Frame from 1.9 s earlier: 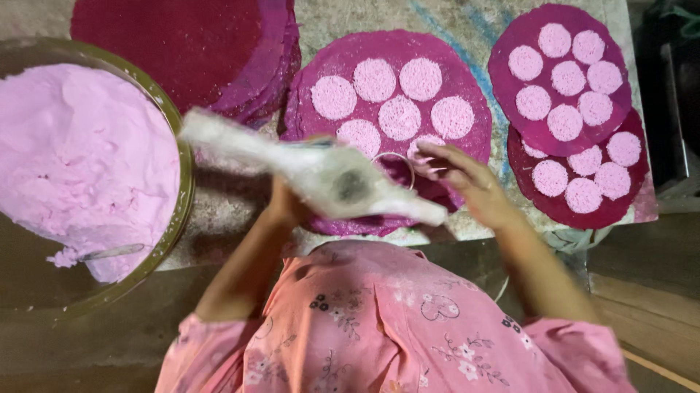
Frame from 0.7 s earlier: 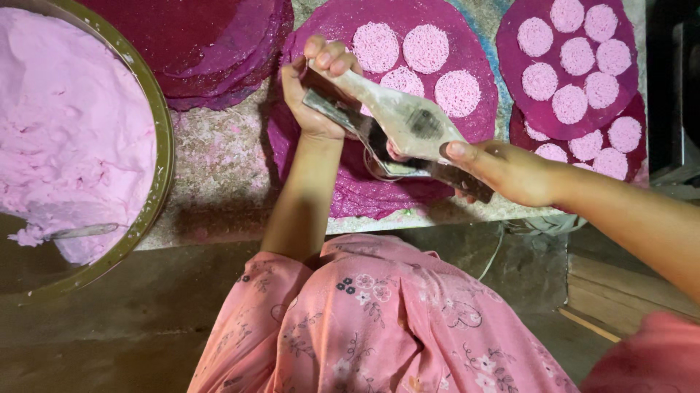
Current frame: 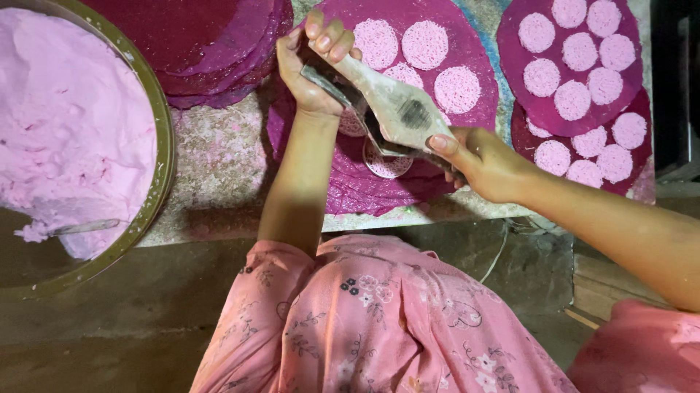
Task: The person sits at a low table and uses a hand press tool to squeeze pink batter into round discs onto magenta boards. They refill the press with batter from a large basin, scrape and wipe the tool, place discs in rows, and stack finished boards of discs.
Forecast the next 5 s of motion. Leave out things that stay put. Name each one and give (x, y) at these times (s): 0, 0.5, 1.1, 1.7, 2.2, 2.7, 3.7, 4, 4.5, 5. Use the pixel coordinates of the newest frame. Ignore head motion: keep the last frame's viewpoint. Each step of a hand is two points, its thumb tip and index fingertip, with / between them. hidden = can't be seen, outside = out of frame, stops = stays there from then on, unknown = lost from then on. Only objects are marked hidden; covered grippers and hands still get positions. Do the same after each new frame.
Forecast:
metal hand press with brass barrel: (402, 118) (414, 113) (441, 115) (532, 145) (533, 146) (534, 146) (475, 66) outside (198, 10) (198, 10)
white ring mold: (387, 156) (387, 156) (387, 156) (396, 154) (392, 156) (392, 155) (286, 120) (238, 167) (244, 138) (295, 121)
left hand: (298, 34)/(312, 41) (317, 32)/(332, 37) (343, 66)/(369, 62) (415, 164)/(410, 150) (401, 142)/(402, 142) (383, 158)/(404, 145) (308, 168)/(255, 85) (268, 195)/(201, 136) (276, 169)/(210, 95) (312, 158)/(266, 80)
right hand: (437, 137)/(451, 172) (451, 131)/(464, 170) (484, 158)/(449, 150) (553, 210)/(506, 185) (554, 207)/(512, 169) (557, 205)/(516, 163) (493, 123)/(454, 106) (267, 29)/outside (281, 121)/(267, 112) (398, 149)/(392, 141)

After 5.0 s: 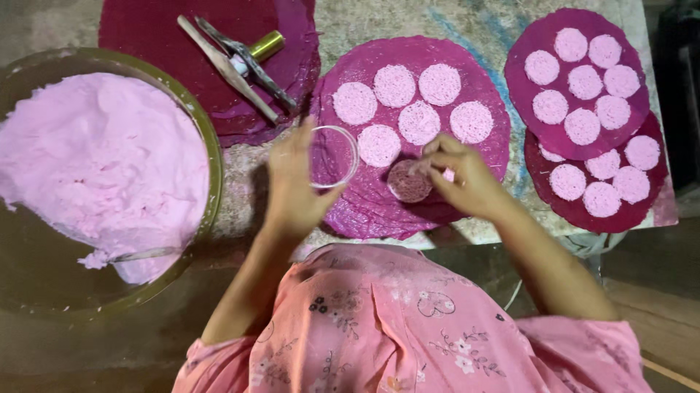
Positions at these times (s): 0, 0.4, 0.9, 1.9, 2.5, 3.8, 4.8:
white ring mold: (329, 156) (274, 198) (278, 203) stops
magenta mesh mat with eight pink discs: (413, 131) (413, 131) (408, 129) (406, 130) (405, 130) (536, 33) (536, 33)
stack of magenta mesh mats: (405, 151) (405, 151) (405, 151) (405, 151) (405, 151) (405, 151) (402, 107)
left hand: (343, 187)/(306, 123) (294, 209)/(252, 173) (339, 158)/(321, 138) (335, 160)/(324, 139) (335, 147)/(325, 144) (385, 70)/(368, 53) (356, 156)/(342, 136)
right hand: (421, 177)/(415, 170) (476, 156)/(463, 139) (481, 89)/(489, 78) (486, 82)/(490, 77) (497, 81)/(500, 77) (529, 134)/(519, 124) (468, 147)/(485, 127)

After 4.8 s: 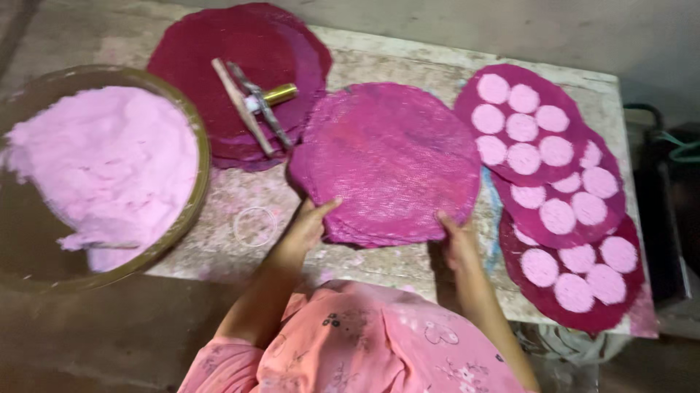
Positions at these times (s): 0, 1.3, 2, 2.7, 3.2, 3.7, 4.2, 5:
metal hand press with brass barrel: (255, 103) (418, 118) (352, 151) (354, 149) (398, 132) (270, 284) (79, 241) outside
batter-coated metal spatula: (113, 246) (113, 246) (113, 246) (113, 246) (113, 246) (113, 246) (109, 231) (105, 210)
left hand: (337, 199)/(330, 180) (335, 143)/(336, 131) (257, 96)/(289, 111) (266, 91)/(293, 111) (332, 116)/(349, 112) (271, 308)/(295, 279) (57, 257)/(85, 247) (5, 217)/outside
right hand: (442, 212)/(462, 197) (443, 147)/(423, 159) (376, 156)/(393, 189) (371, 156)/(385, 173) (415, 146)/(432, 160) (311, 292)/(303, 245) (202, 173)/(183, 170) (127, 206)/(128, 200)

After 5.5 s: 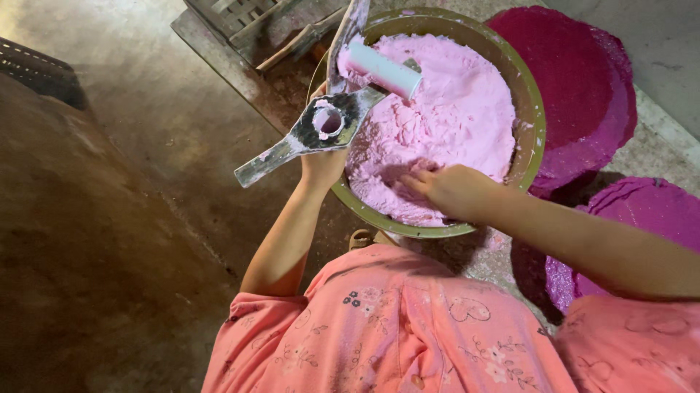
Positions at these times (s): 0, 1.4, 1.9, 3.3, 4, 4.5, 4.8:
metal hand press with brass barrel: (334, 107) (422, 141) (427, 134) (407, 110) (379, 70) (515, 187) (609, 264)
batter-coated metal spatula: (416, 175) (449, 158) (462, 147) (426, 49) (441, 175) (424, 183) (414, 188)
left hand: (352, 120)/(335, 86) (425, 156)/(430, 113) (438, 147)/(439, 111) (413, 111)/(401, 76) (371, 68)/(356, 37) (470, 213)/(489, 201) (545, 263)/(560, 233)
right hand: (434, 197)/(407, 177) (484, 175)/(479, 161) (496, 163)/(490, 150) (477, 157)/(474, 106) (441, 184)/(433, 156) (676, 165)/(661, 79) outside

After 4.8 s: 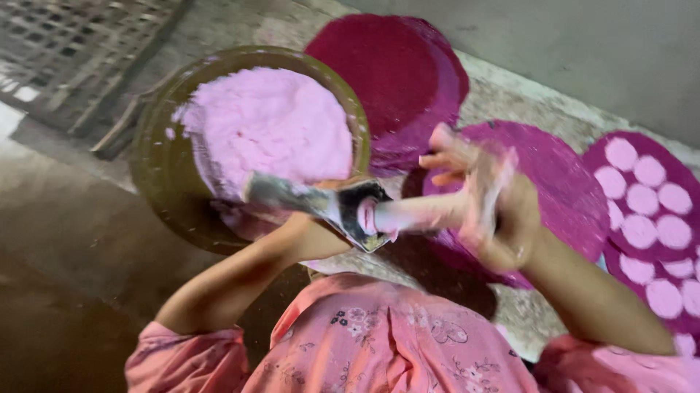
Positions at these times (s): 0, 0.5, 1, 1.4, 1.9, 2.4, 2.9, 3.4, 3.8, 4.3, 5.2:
metal hand press with brass barrel: (399, 213) (507, 222) (549, 208) (525, 194) (532, 200) (578, 216) (619, 248) (630, 261) (634, 270) (638, 286) (630, 274)
white ring mold: (474, 206) (474, 206) (474, 206) (474, 206) (474, 206) (474, 206) (486, 192) (478, 187) (478, 187) (477, 193) (476, 194)
stack of magenta mesh mats: (525, 202) (525, 202) (525, 202) (525, 202) (525, 202) (525, 202) (525, 202) (510, 216) stops
batter-coated metal spatula: (271, 206) (261, 218) stops
left hand: (380, 230)/(383, 200) (505, 247)/(509, 228) (489, 120)/(529, 106) (473, 110)/(487, 113) (479, 129)/(505, 144) (457, 208)/(475, 170) (474, 218)/(483, 154) (434, 185)/(434, 154) (485, 238)/(504, 231) (482, 208)/(499, 191) (469, 178)/(475, 169)
right hand: (467, 226)/(476, 149) (567, 251)/(569, 190) (599, 238)/(546, 248) (569, 224)/(532, 253) (584, 230)/(536, 243) (619, 264)/(563, 242) (646, 306)/(572, 264) (652, 324)/(582, 275) (651, 335)/(585, 279) (654, 348)/(583, 292) (644, 335)/(580, 282)

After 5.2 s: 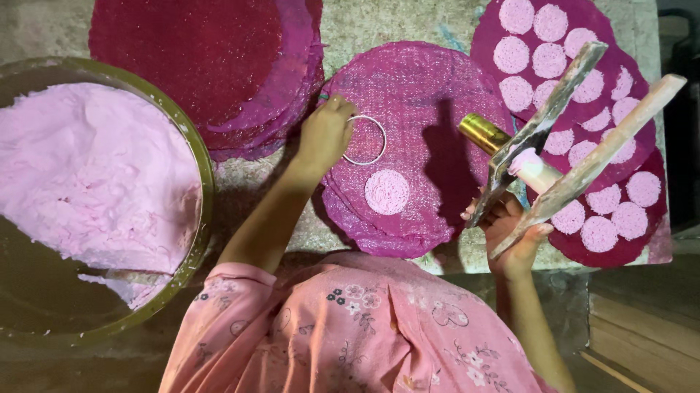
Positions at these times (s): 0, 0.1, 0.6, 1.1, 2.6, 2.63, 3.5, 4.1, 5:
metal hand press with brass barrel: (533, 169) (530, 166) (518, 167) (477, 155) (370, 113) (367, 114) (372, 107) (491, 122) (526, 155)
left hand: (352, 122)/(354, 109) (353, 118)/(354, 108) (356, 159)/(363, 155) (363, 165)/(365, 145) (266, 41)/(288, 55) (266, 44)/(288, 57) (265, 29)/(298, 42) (358, 179)/(367, 112) (326, 162)/(308, 139)
right hand: (551, 234)/(494, 189) (549, 232)/(492, 188) (539, 230)/(485, 189) (511, 206)/(460, 186) (401, 132)/(414, 162) (401, 134)/(415, 166) (404, 125)/(402, 139) (525, 179)/(479, 152) (552, 207)/(502, 195)

